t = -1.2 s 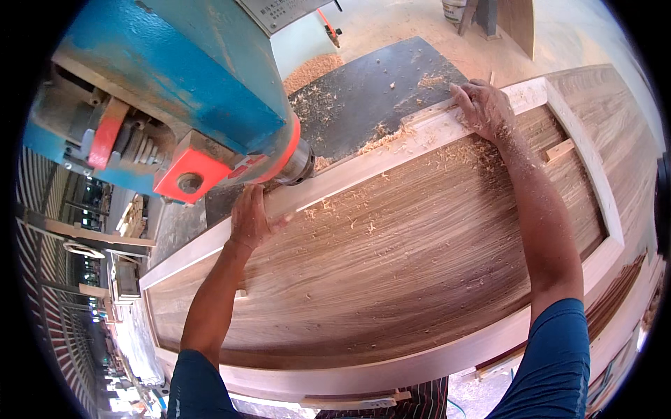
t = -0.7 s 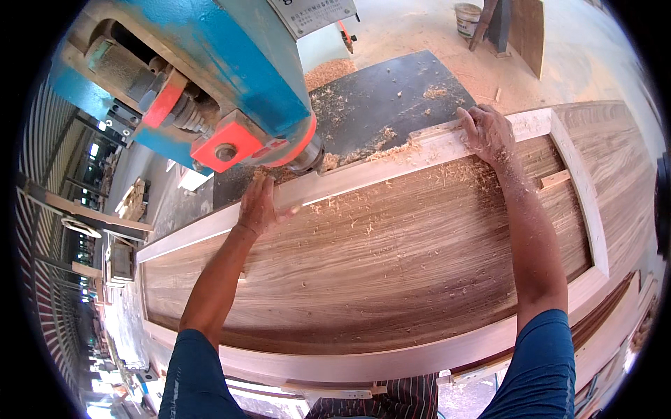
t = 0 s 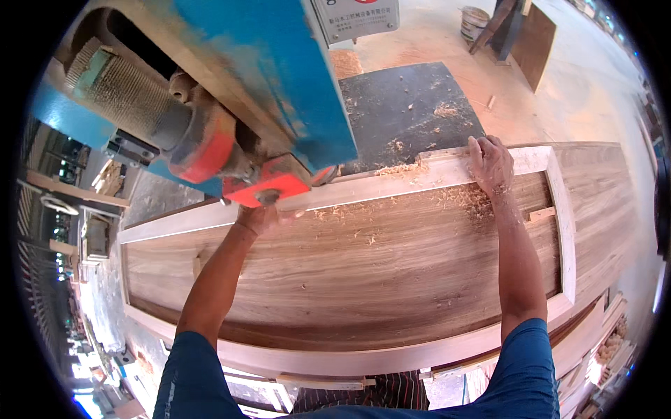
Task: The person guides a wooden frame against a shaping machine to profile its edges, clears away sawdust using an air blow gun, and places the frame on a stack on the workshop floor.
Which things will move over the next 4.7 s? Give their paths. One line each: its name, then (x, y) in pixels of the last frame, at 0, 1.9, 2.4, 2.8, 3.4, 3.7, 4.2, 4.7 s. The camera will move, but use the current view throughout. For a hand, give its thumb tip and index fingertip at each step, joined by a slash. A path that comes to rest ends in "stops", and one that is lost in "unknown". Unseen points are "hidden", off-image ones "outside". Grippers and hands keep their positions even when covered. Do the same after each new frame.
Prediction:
notched pale wooden frame: (351, 267) (345, 267) (317, 284) (315, 286) (307, 280) (314, 300) (330, 319) (281, 331)
long wood-grain jig board: (383, 262) (389, 258) (374, 256) (359, 248) stops
left hand: (297, 214)/(285, 180) (299, 207)/(272, 174) (251, 333)/(248, 332) (244, 329)/(245, 328) (335, 358)/(320, 334) (325, 374)/(307, 352) (317, 411)/(286, 387) (191, 377)/(199, 357)
right hand: (473, 140)/(477, 148) (473, 145)/(475, 145) (552, 274)/(568, 261) (552, 270)/(566, 263) (519, 317)/(526, 287) (530, 328)/(539, 303) (583, 269)/(590, 234) (596, 256)/(599, 218)

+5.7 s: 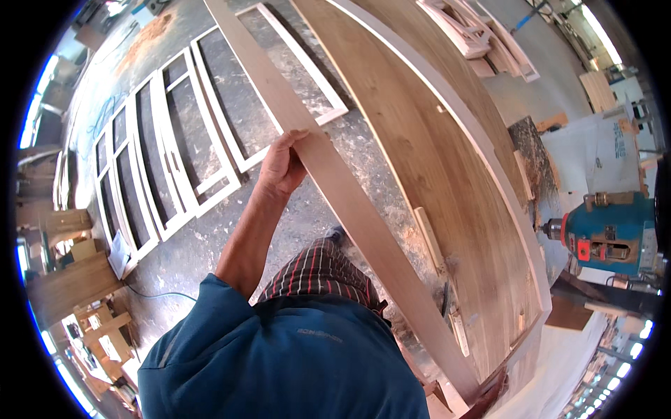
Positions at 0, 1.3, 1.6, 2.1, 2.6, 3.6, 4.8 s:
notched pale wooden frame: (393, 168) (235, 107) (239, 102) (241, 99) (230, 89) stops
plain pale wooden frame: hidden (268, 66) (268, 66) (268, 66) (268, 66) (268, 66) (273, 88)
left hand: (304, 133)/(314, 129) (216, 128)/(225, 133) (219, 123)/(227, 127) (218, 119)/(223, 123) (219, 178)/(218, 186) (221, 210)/(217, 210) (221, 205)/(219, 202)
right hand: (503, 373)/(502, 371) (323, 244)/(332, 260) (308, 221)/(317, 239) (299, 213)/(308, 223) (261, 158)/(263, 164) (261, 168)/(263, 170) (294, 128)/(306, 119)

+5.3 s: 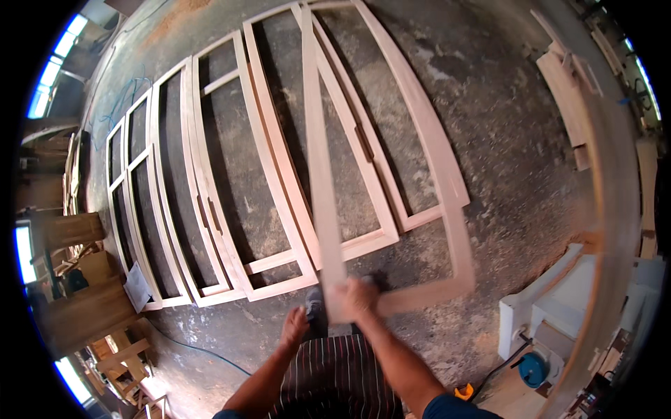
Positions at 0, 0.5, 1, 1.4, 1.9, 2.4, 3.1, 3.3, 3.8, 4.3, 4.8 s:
plain pale wooden frame: (377, 147) (305, 288) (323, 312) hidden hidden outside outside outside (529, 357) (524, 380) (543, 397)
left hand: (304, 311)/(307, 317) (247, 347)/(262, 359) (231, 348)/(249, 356) (198, 321)/(205, 306) (97, 286)/(152, 215) outside (608, 344)/(625, 340) (607, 366)/(619, 357) unknown
right hand: (334, 289)/(348, 288) (419, 292)/(436, 285) (422, 283)/(432, 288) unknown

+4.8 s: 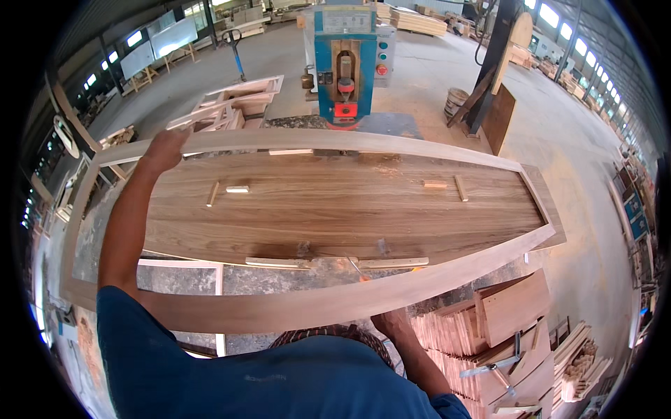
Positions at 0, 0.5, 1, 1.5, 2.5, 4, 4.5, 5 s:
plain pale wooden frame: (309, 225) (322, 224) (299, 228) (351, 244) (369, 236) (348, 226) (378, 220) (367, 212)
orange air blow gun: (365, 279) (466, 291) (438, 315) (405, 340) (502, 390) hidden hidden hidden
left hand: (175, 150)/(188, 132) (185, 156)/(198, 138) (207, 172)/(216, 156) (220, 198)/(226, 182) (201, 247)/(188, 237) (215, 271)/(218, 264) (257, 259)/(257, 253) (246, 247)/(250, 246)
right hand: (375, 299)/(373, 290) (456, 298)/(460, 294) (365, 311)/(365, 304) (404, 354)/(414, 352) (518, 372)/(528, 376) (537, 262)/(531, 254) (543, 259)/(538, 252) (523, 244)/(516, 238)

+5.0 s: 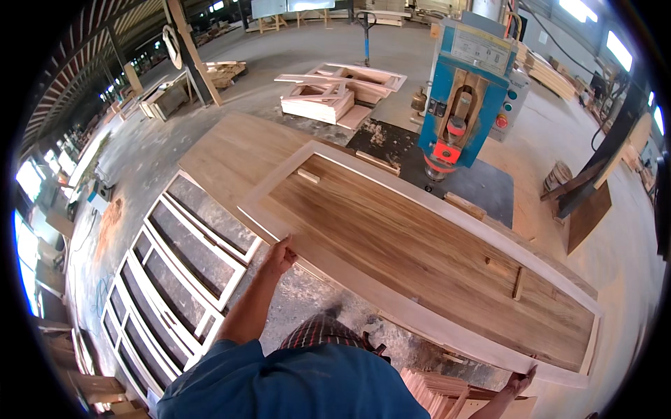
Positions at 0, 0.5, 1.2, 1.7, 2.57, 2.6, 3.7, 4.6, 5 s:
plain pale wooden frame: (419, 262) (421, 258) (421, 249) (425, 260) (415, 254) (414, 254) (379, 239) (374, 236) (414, 276)
left hand: (289, 234)/(295, 235) (299, 235)/(299, 249) (307, 195)/(301, 192) (354, 180)/(361, 152) (354, 181)/(359, 155) (356, 180)/(362, 155) (278, 164)/(275, 172) (292, 154)/(282, 145) (293, 149)/(288, 143)
right hand: (537, 367)/(536, 357) (533, 360)/(527, 358) (503, 365)/(499, 364) (492, 344)/(491, 358) (494, 348)/(494, 365) (494, 345)/(494, 362) (506, 345)/(497, 358) (504, 340)/(496, 360) (524, 321)/(536, 332)

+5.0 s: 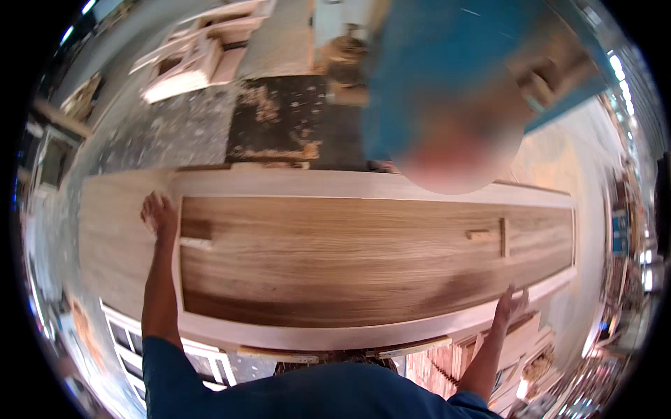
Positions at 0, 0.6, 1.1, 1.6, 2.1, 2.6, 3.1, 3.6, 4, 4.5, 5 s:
plain pale wooden frame: (377, 260) (397, 257) (398, 257) (393, 255) (393, 254) (408, 253) (417, 245) (415, 247) (418, 251) (417, 251) (437, 243)
long wood-grain jig board: (335, 257) (347, 261) (349, 260) (349, 262) (346, 259) (358, 260) (365, 257) (361, 263) (362, 266) (360, 265) (384, 251)
left hand: (166, 193)/(157, 188) (281, 159)/(274, 162) (279, 160)/(272, 164) (287, 168)/(278, 170) (287, 166)/(277, 169) (308, 164)/(301, 165) (307, 163)/(299, 158) (296, 175)/(292, 164) (292, 174)/(291, 160) (277, 182)/(272, 174) (249, 186)/(244, 185)
right hand: (512, 283)/(525, 288) (439, 167)/(442, 169) (438, 165)/(444, 171) (441, 169)/(446, 175) (442, 169)/(447, 176) (457, 168)/(462, 175) (466, 155)/(468, 164) stops

